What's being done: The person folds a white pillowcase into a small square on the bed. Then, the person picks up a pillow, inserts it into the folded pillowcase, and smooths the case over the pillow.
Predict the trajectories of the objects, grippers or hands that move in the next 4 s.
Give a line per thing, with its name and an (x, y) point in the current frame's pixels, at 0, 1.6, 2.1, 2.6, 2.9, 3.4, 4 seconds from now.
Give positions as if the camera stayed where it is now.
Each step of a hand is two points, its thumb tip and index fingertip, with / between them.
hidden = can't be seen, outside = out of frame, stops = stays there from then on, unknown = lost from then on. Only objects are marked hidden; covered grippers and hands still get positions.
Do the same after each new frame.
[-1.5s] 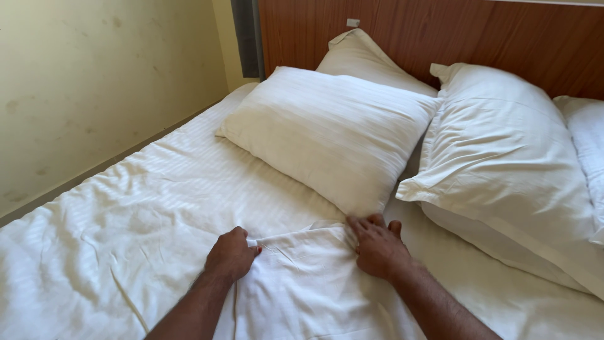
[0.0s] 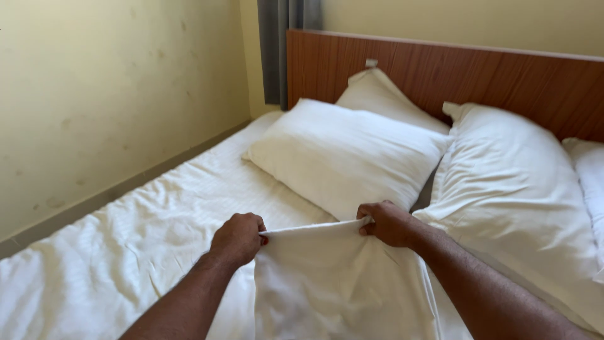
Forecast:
white pillowcase: (335, 283) (278, 336) (278, 336) (270, 339) (284, 309) (276, 272) (277, 281)

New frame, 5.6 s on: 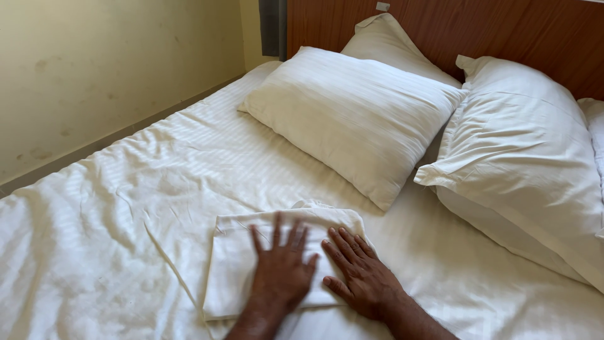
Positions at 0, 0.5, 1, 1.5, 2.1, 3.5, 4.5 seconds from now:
white pillowcase: (304, 250) (291, 269) (287, 265) (278, 263) (288, 259) stops
left hand: (314, 254)/(304, 224) (267, 268)/(254, 237) (253, 266)/(236, 235) (252, 263)/(235, 233) (252, 262)/(235, 233) (255, 259)/(235, 231) (238, 262)/(218, 280)
right hand: (325, 278)/(325, 240) (329, 280)/(328, 242) (307, 228)/(307, 214) (298, 210)/(301, 212) (299, 209)/(320, 213) (339, 239)/(335, 214) (328, 257)/(327, 225)

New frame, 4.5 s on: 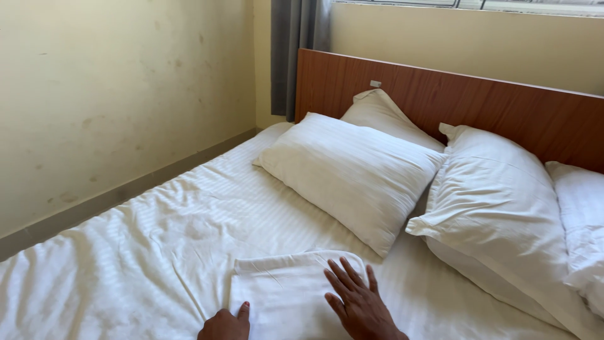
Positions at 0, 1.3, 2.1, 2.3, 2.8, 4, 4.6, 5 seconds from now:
white pillowcase: (294, 297) (318, 277) (325, 271) (322, 281) (333, 277) (339, 277) (332, 279) (331, 282)
left hand: (245, 304)/(226, 322) (294, 272)/(281, 273) (338, 297)/(322, 281) (335, 307)/(311, 287) (353, 311)/(330, 288) (337, 281)/(323, 254) (336, 292)/(317, 267) (337, 298)/(312, 270)
right hand: (327, 299)/(327, 270) (299, 304)/(297, 284) (356, 263)/(342, 247) (344, 263)/(336, 256) (353, 279)/(349, 250) (342, 282)/(352, 260) stops

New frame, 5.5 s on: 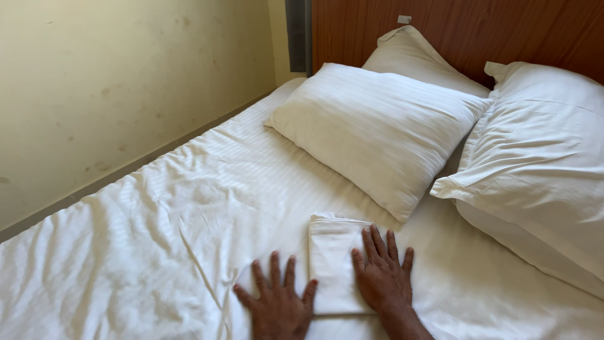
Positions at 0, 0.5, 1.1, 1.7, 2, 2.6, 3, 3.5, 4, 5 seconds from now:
white pillowcase: (340, 264) (340, 265) (341, 265) (161, 294) outside outside outside outside stops
left hand: (313, 281)/(287, 252) (207, 287)/(166, 275) (326, 262)/(311, 270) (202, 276)/(189, 283) (73, 303)/(61, 317) outside outside outside outside outside
right hand: (355, 251)/(366, 229) (357, 251)/(383, 234) (362, 267)/(387, 253) (239, 265)/(253, 244) (107, 272)/(124, 245) (16, 310)/(33, 285) (12, 318)/(27, 285) outside outside outside

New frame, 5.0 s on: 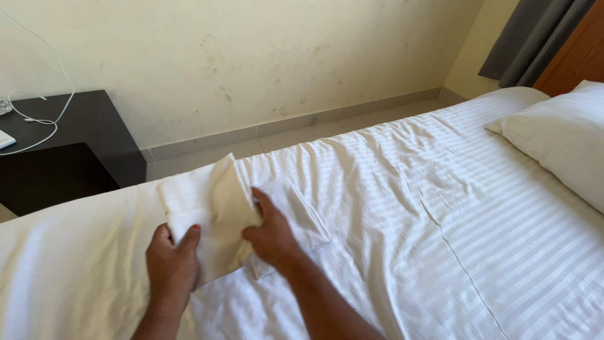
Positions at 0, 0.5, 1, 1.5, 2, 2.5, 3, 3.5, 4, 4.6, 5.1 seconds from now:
folded white pillowcase: (210, 217) (277, 220) (254, 222) (186, 254) (194, 253) (192, 247) (200, 244) (229, 227) hidden hidden hidden
left hand: (197, 227)/(187, 236) (251, 229)/(227, 239) (230, 220)/(221, 232) (153, 257)/(147, 276) (205, 233)/(195, 213) (215, 236)/(196, 217) (222, 241)/(200, 222) (389, 297)/(371, 260) (385, 283)/(386, 254) (439, 291)/(432, 263) unknown
right hand: (248, 235)/(253, 191) (308, 229)/(323, 210) (281, 236)/(295, 221) (213, 290)/(238, 226) (208, 279)/(213, 245) (234, 266)/(244, 237) (315, 265)/(324, 238) (407, 267)/(405, 250) (587, 339)/(584, 307) outside outside

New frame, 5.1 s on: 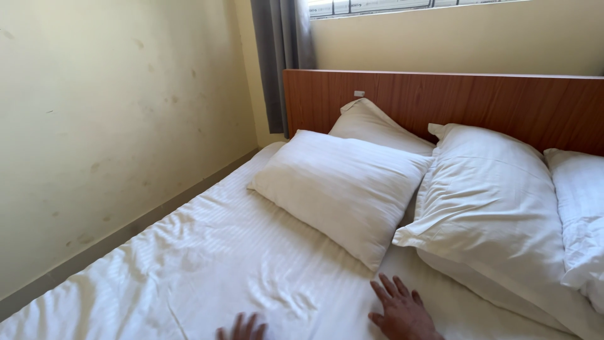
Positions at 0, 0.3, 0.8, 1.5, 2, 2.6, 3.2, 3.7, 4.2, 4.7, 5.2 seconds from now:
white striped pillow: (342, 189) (342, 189) (333, 192) (331, 202) (318, 217) (322, 212) (292, 186) (295, 197) stops
right hand: (371, 314)/(376, 280) (363, 312)/(371, 282) (372, 308)/(385, 272) (378, 276)/(397, 268) (368, 268)/(380, 254) (366, 233)/(370, 237) (313, 214)/(321, 217) (362, 251)/(380, 251) (532, 283)/(515, 285) (508, 279)/(503, 281) (556, 272)/(514, 261)

